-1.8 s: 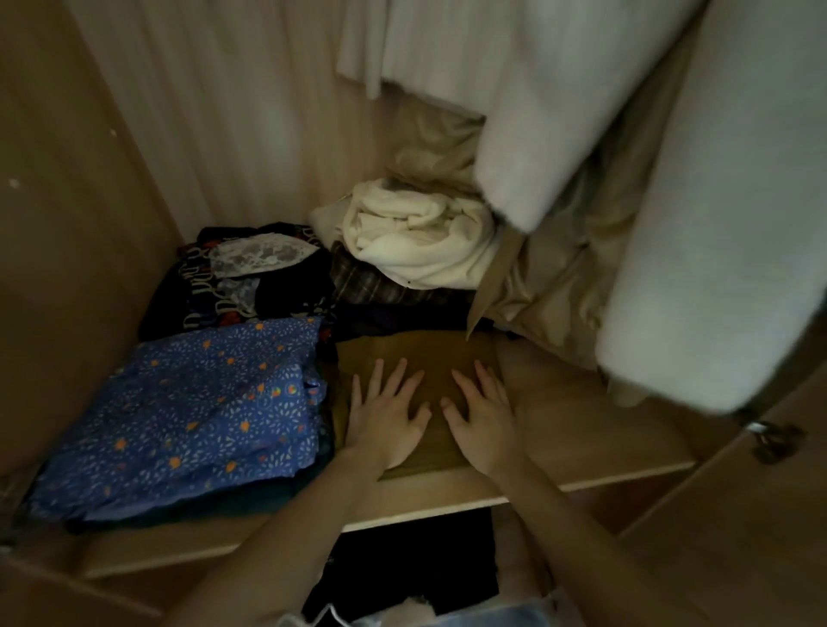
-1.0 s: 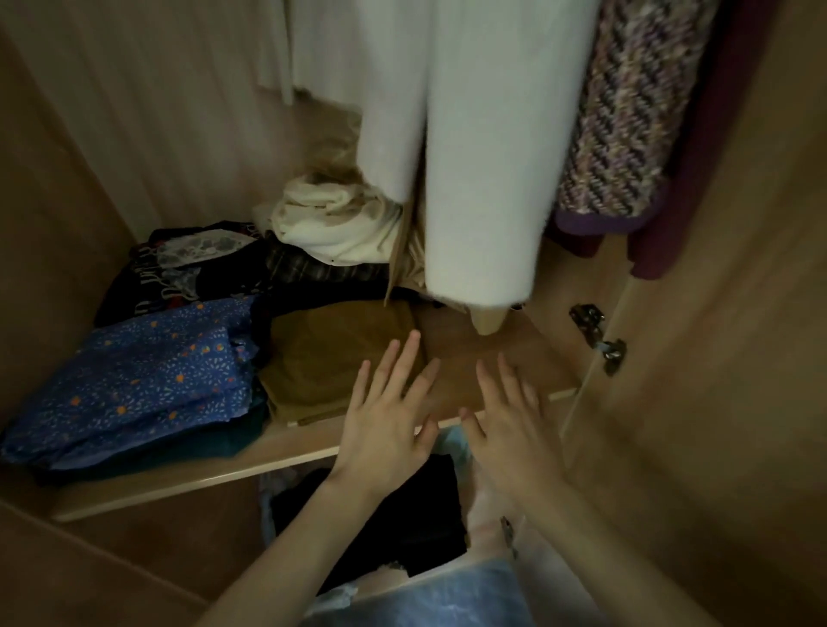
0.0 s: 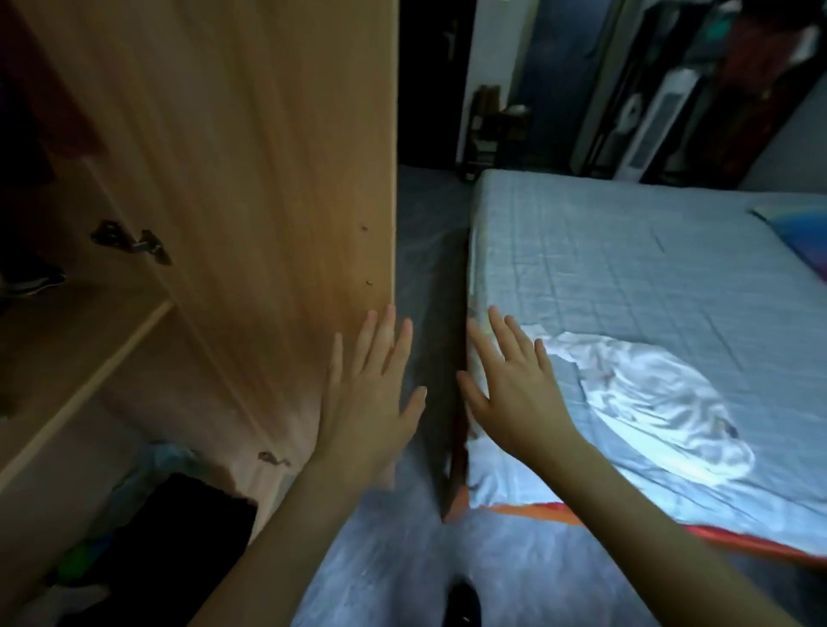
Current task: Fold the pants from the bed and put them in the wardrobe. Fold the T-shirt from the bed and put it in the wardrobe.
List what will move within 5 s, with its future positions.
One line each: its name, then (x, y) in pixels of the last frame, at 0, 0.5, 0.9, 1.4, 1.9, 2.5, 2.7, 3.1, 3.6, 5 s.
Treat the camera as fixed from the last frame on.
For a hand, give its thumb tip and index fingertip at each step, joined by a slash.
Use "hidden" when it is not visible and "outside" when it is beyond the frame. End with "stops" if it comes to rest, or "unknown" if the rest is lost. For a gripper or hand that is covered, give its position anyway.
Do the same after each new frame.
white long-sleeved shirt with mandala print: (656, 398) (656, 398) (656, 398) (656, 398) (656, 398) (641, 410) (648, 401) (673, 362) (726, 307) (779, 355)
left hand: (422, 384)/(402, 320) (735, 426)/(744, 360) outside (812, 369)/(818, 333) (716, 376)/(696, 378) (618, 449)/(624, 437) (650, 422)/(638, 424) (657, 358)/(653, 354) (753, 247)/(745, 245) (700, 264)/(702, 268)
right hand: (462, 372)/(472, 322) outside outside outside (798, 382)/(796, 361) (685, 487)/(688, 473) (706, 457)/(702, 456) (768, 395)/(775, 389) outside outside

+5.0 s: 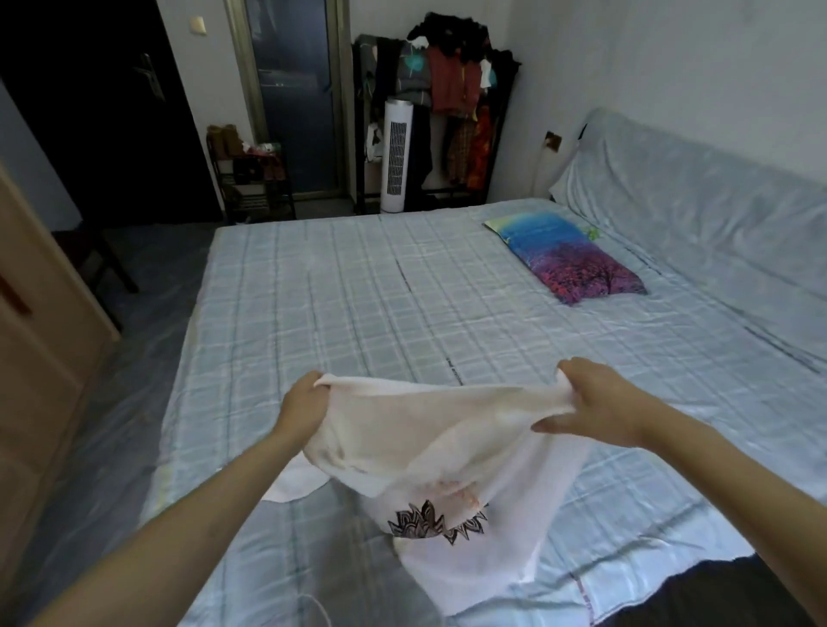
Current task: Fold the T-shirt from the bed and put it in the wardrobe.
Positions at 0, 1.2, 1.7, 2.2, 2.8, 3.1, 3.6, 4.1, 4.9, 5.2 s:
white long-sleeved shirt with mandala print: (446, 472) (458, 451) (403, 192) (445, 283) (459, 447) (465, 464) (461, 462) (463, 456) (458, 415) (448, 414)
left hand: (325, 386)/(335, 387) (361, 410)/(343, 394) (297, 85)/(297, 65) (341, 333)/(368, 309) outside/(400, 575) outside/(416, 557) (430, 516)/(423, 498) (477, 455)/(466, 436) (474, 380)/(459, 365) (472, 382)/(458, 366)
right hand: (538, 429)/(568, 397) (557, 350)/(541, 352) (528, 96)/(525, 78) (577, 283)/(572, 283) (590, 516)/(586, 513) (612, 542)/(597, 529) (548, 504)/(536, 489) (526, 458)/(532, 464) (501, 382)/(509, 388) (469, 351)/(479, 341)

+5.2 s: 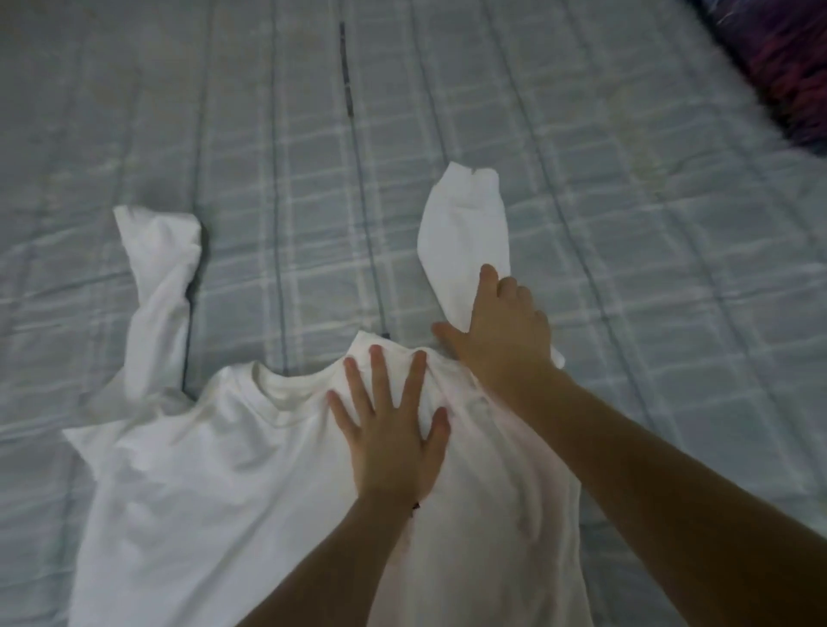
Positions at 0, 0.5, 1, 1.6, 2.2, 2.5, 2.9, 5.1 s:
white long-sleeved shirt with mandala print: (323, 543) (370, 543) (415, 544) (392, 550) (344, 597) (343, 607) (277, 626) (224, 592)
left hand: (439, 407)/(413, 356) (434, 412)/(411, 359) (432, 411)/(410, 360) (433, 413)/(411, 359) (433, 410)/(413, 355) (438, 411)/(413, 358) (229, 457)/(255, 433) outside
right hand: (447, 320)/(486, 283) outside outside outside (724, 432)/(773, 376) (488, 470)/(512, 411) (262, 475)/(289, 411) (235, 409)/(274, 366)

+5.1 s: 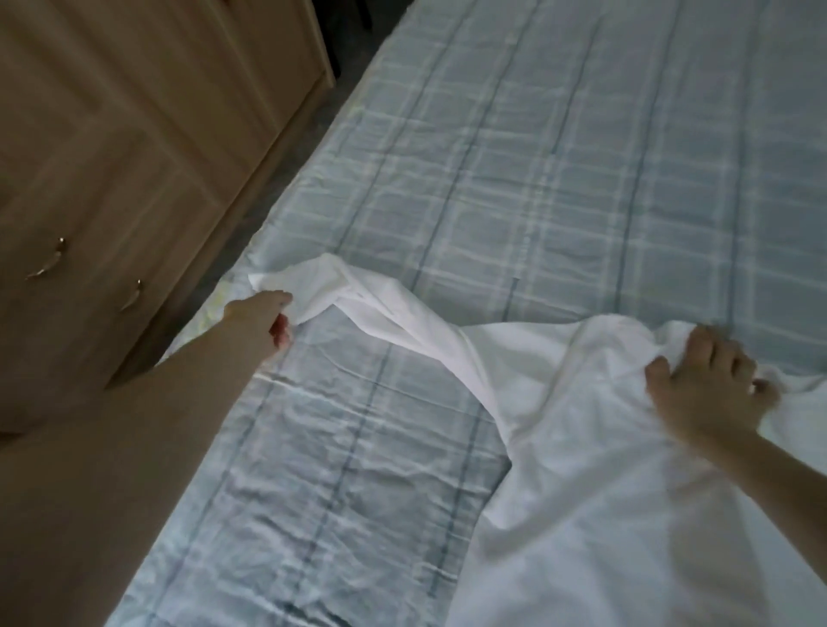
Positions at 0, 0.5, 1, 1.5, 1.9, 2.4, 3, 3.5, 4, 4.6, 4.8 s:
white long-sleeved shirt with mandala print: (672, 530) (638, 496) (600, 451) (651, 474) (672, 495) (680, 519) (673, 534) (706, 544) outside outside (767, 626)
right hand: (664, 364)/(707, 344) (456, 320)/(461, 307) (454, 294)/(469, 290) (525, 285)/(537, 254) (645, 382)/(674, 350) (666, 372)/(711, 339) (566, 386)/(596, 342) (564, 388)/(593, 344) outside/(748, 437) outside outside

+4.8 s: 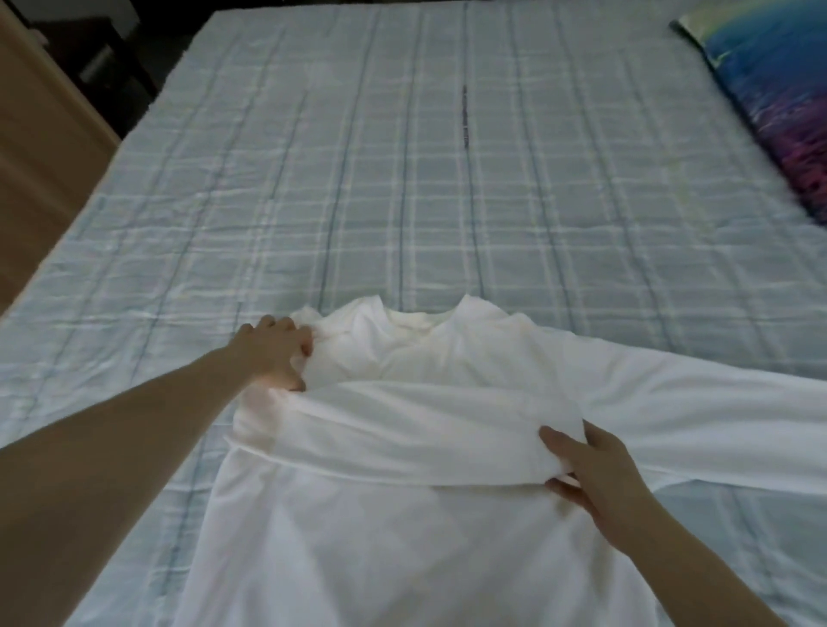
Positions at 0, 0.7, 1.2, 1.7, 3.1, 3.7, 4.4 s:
white long-sleeved shirt with mandala print: (420, 498) (422, 484) (423, 480) (425, 482) (488, 460) (441, 509) (417, 502)
left hand: (299, 386)/(307, 352) (259, 313)/(258, 300) (320, 386)/(338, 356) (546, 404)/(556, 361) (628, 445)/(630, 402) (517, 389)/(530, 397) (306, 328)/(316, 331)
right hand: (542, 431)/(542, 420) (578, 399)/(587, 407) (582, 403)/(606, 380) (567, 418)/(560, 389) outside (510, 447)/(531, 393) (595, 463)/(592, 414)

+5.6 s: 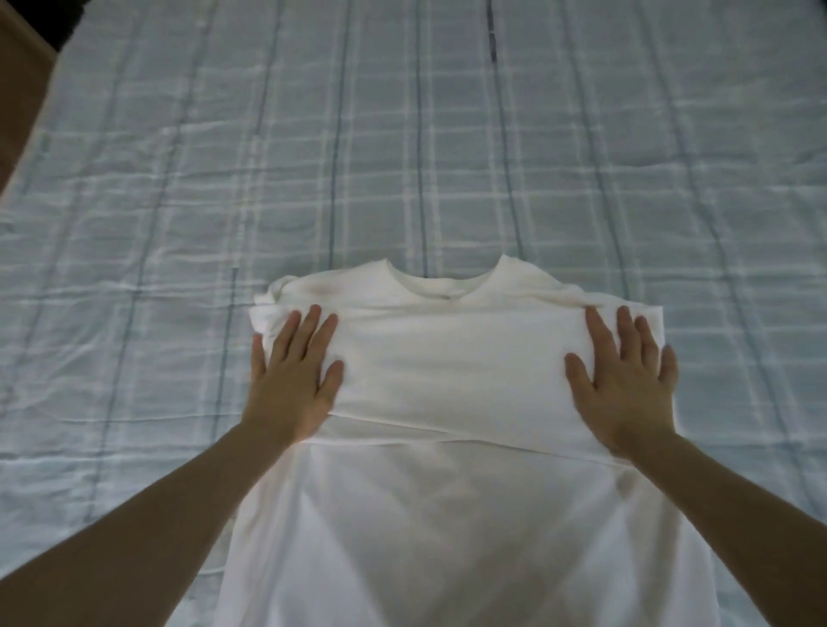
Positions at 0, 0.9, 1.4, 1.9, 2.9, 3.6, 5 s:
white long-sleeved shirt with mandala print: (465, 465) (461, 459) (463, 467) (467, 512) outside outside outside
left hand: (335, 364)/(330, 321) (364, 353)/(371, 352) (336, 350)/(349, 310) (320, 360)/(335, 329) (273, 611)/(293, 591) (274, 456)/(277, 447) (292, 520)/(327, 455)
right hand: (574, 358)/(594, 317) (538, 367)/(531, 354) (567, 336)/(556, 315) (591, 372)/(591, 351) outside (667, 516)/(669, 492) (647, 566)/(641, 512)

